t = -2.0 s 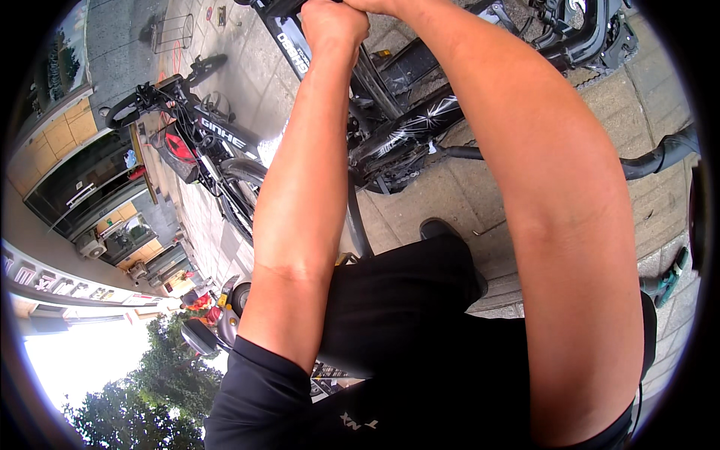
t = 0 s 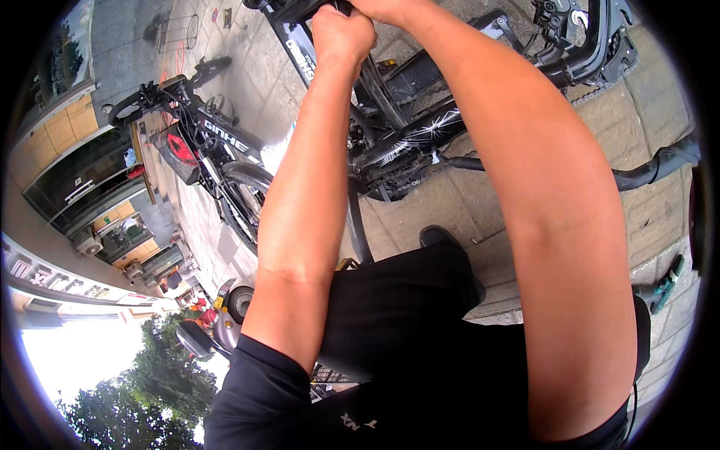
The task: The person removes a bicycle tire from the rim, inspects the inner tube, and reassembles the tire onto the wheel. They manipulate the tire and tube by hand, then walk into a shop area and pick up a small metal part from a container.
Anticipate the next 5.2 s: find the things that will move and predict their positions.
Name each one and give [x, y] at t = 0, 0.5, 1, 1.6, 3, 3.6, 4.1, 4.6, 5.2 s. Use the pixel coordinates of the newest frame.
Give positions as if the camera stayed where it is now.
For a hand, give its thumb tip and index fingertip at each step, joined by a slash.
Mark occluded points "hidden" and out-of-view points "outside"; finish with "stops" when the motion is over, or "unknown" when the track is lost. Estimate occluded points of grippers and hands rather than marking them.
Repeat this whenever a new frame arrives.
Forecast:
black rear bicycle mudguard: [374, 85] [374, 88] hidden hidden [391, 84] [386, 82] [382, 82] [368, 86] [365, 68]
left hand: [367, 15]/[369, 16] [366, 19]/[363, 15] [374, 18]/[359, 15] [388, 14]/[368, 8] [366, 24]/[354, 9] [364, 23]/[354, 10] [364, 17]/[350, 2] [361, 23]/[369, 16] [353, 17]/[357, 23]
right hand: outside [352, 6]/[352, 4] outside outside outside outside outside [336, 6]/[336, 5] [499, 260]/[492, 247]

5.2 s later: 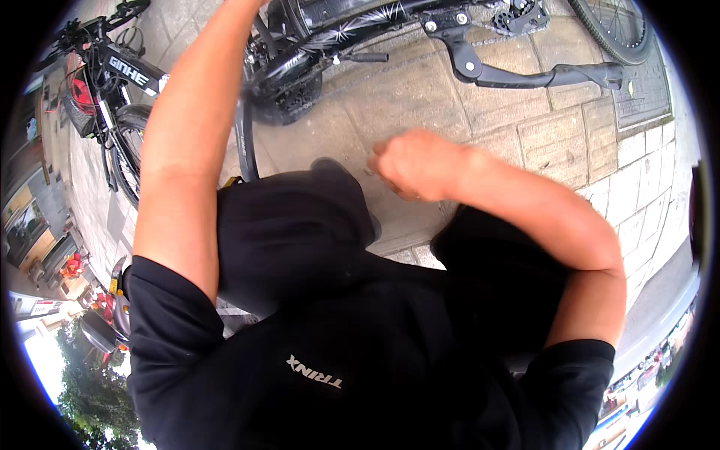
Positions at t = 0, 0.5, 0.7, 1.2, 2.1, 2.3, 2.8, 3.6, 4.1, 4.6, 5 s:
black rear bicycle mudguard: outside outside outside [301, 8] hidden hidden hidden hidden outside outside outside
right hand: [399, 180]/[391, 168] [392, 171]/[388, 166] [388, 167]/[387, 163] outside outside outside outside outside outside outside outside

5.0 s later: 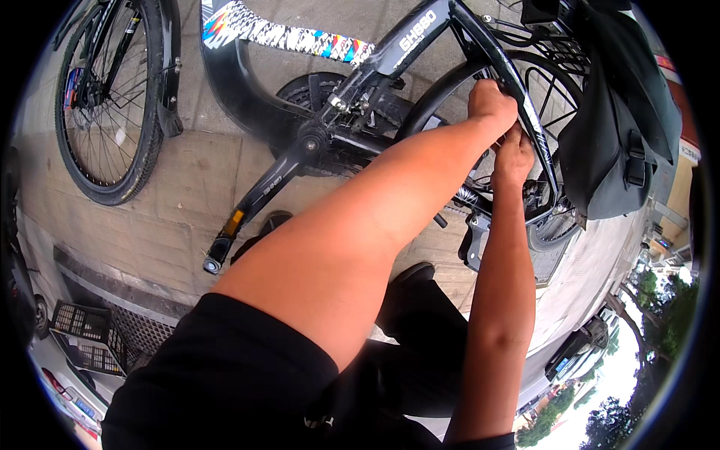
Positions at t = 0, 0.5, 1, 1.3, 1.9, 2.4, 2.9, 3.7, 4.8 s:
silver L-shaped hex key: hidden hidden hidden hidden hidden hidden hidden [502, 136] [487, 125]
black rear bicycle mudguard: [436, 92] [442, 89] [439, 89] [443, 88] [446, 78] [441, 73] [441, 71] [449, 80] [455, 70]
left hand: [504, 98]/[507, 97] [504, 98]/[504, 99] [504, 101]/[499, 103] [506, 106]/[506, 107] [497, 101]/[499, 99] [498, 98]/[497, 98] [500, 98]/[499, 100] [506, 108]/[506, 117] [509, 106]/[506, 113]

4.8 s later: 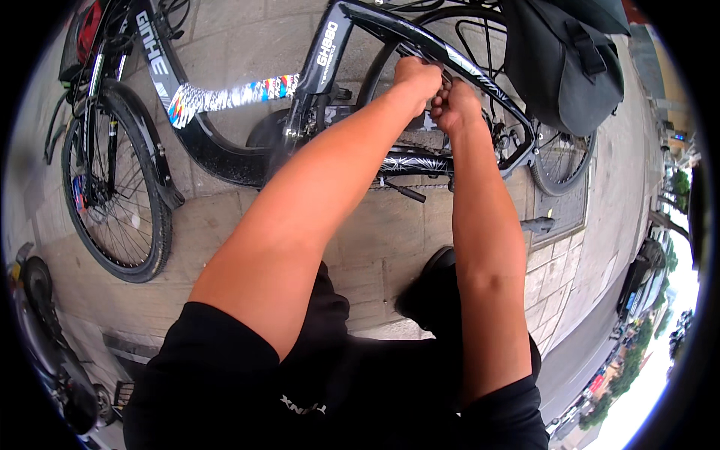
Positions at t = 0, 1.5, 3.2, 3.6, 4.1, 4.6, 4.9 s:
silver L-shaped hex key: [441, 94] hidden [430, 238] stops
black rear bicycle mudguard: [380, 61] [343, 65] hidden [358, 90] [353, 79] [341, 58] [368, 80]
left hand: [443, 66]/[444, 75] [333, 96]/[326, 98] [335, 107]/[328, 121] [369, 119]/[342, 121] [344, 106]/[328, 121] [328, 96]/[305, 105] [345, 111]/[315, 108]
right hand: [449, 78]/[443, 83] [392, 295]/[393, 293] [407, 277]/[404, 269] [365, 303]/[360, 300] [364, 300]/[357, 297] [360, 263]/[354, 257] [362, 221]/[355, 210]

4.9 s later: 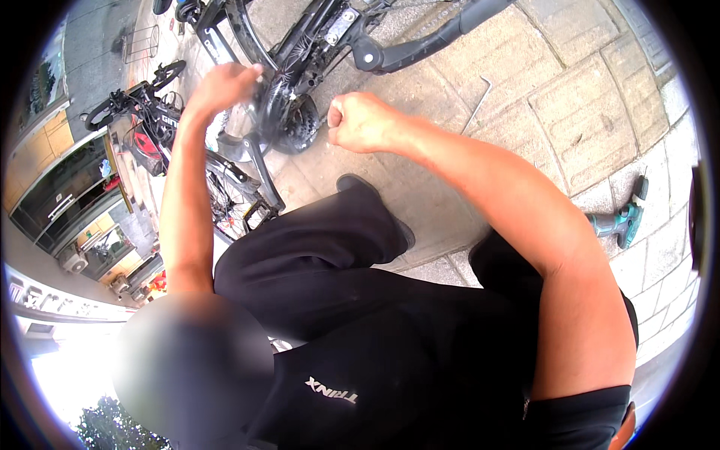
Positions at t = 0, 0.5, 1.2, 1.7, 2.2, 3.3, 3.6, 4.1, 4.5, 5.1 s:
small silver bolt: [332, 117] [320, 139] [300, 129] hidden hidden hidden [255, 92] [163, 125] [172, 104] [111, 56]
left hand: [260, 69]/[251, 83] [314, 136]/[316, 137] [297, 129]/[297, 125] [249, 93]/[250, 94] [262, 96]/[262, 96] [269, 87]/[270, 90] [245, 91]/[255, 88] [154, 131]/[172, 120] [163, 109]/[181, 100] [105, 70]/[116, 42]
right hand: [336, 132]/[337, 124] [320, 128]/[319, 128] [302, 132]/[299, 132] [328, 135]/[328, 138] [352, 130]/[356, 134] [351, 172]/[355, 170] [311, 215]/[321, 200] [267, 389]/[289, 372] [206, 352]/[209, 323] [266, 317]/[247, 299]

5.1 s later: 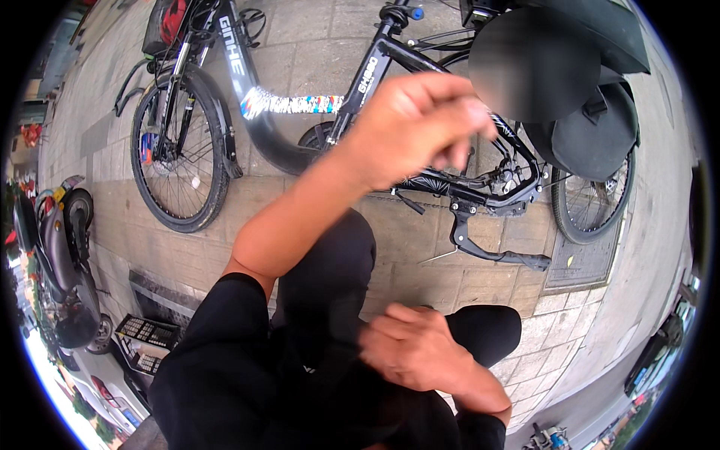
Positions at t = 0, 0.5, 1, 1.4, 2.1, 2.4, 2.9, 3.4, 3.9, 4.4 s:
small silver bolt: [492, 116] [411, 186] [353, 234] [327, 202] [331, 150] [349, 160] [373, 163] hidden hidden hidden
left hand: [481, 110]/[497, 109] [520, 253]/[526, 235] [353, 238]/[355, 228] [322, 200]/[328, 209] [327, 144]/[333, 161] [346, 156]/[349, 170] [373, 164]/[370, 165] [370, 180]/[366, 190] [362, 180]/[361, 186] [336, 202]/[336, 208]
right hand: [372, 356]/[375, 344] [484, 360]/[469, 354] [372, 267]/[365, 288] [357, 200]/[356, 196] [335, 154]/[338, 146] [368, 157]/[371, 158] [393, 160]/[390, 165] [408, 153]/[405, 156] [437, 155]/[429, 163] [443, 151]/[434, 159]

